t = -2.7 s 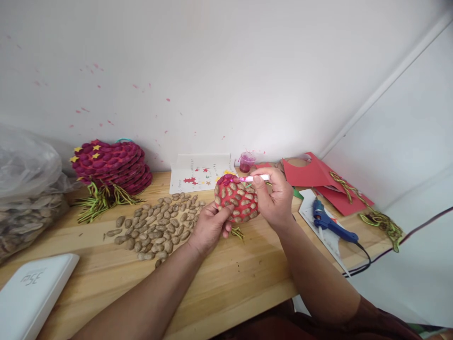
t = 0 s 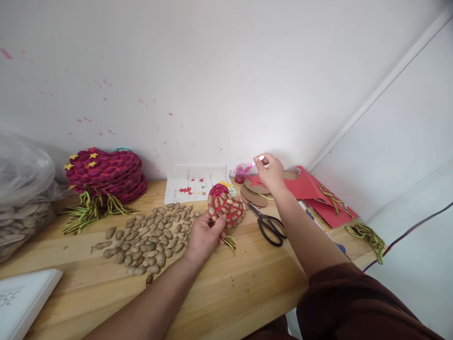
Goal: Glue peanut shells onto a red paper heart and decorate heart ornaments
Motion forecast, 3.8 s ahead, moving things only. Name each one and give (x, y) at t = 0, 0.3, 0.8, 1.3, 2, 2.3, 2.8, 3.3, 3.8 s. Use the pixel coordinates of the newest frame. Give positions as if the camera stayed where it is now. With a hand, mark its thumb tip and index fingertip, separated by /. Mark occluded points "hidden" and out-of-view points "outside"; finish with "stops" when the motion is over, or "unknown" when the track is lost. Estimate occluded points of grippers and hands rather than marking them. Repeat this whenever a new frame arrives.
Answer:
white paintbrush with pink-stained tip: (256, 162) (246, 166) (243, 167) (248, 164) (252, 164) (257, 179) (254, 192) stops
right hand: (256, 158)/(255, 161) (244, 164)/(246, 169) (241, 164)/(243, 169) (246, 162)/(247, 165) (252, 159)/(253, 163) (267, 167)/(261, 173) (260, 189)/(256, 188) stops

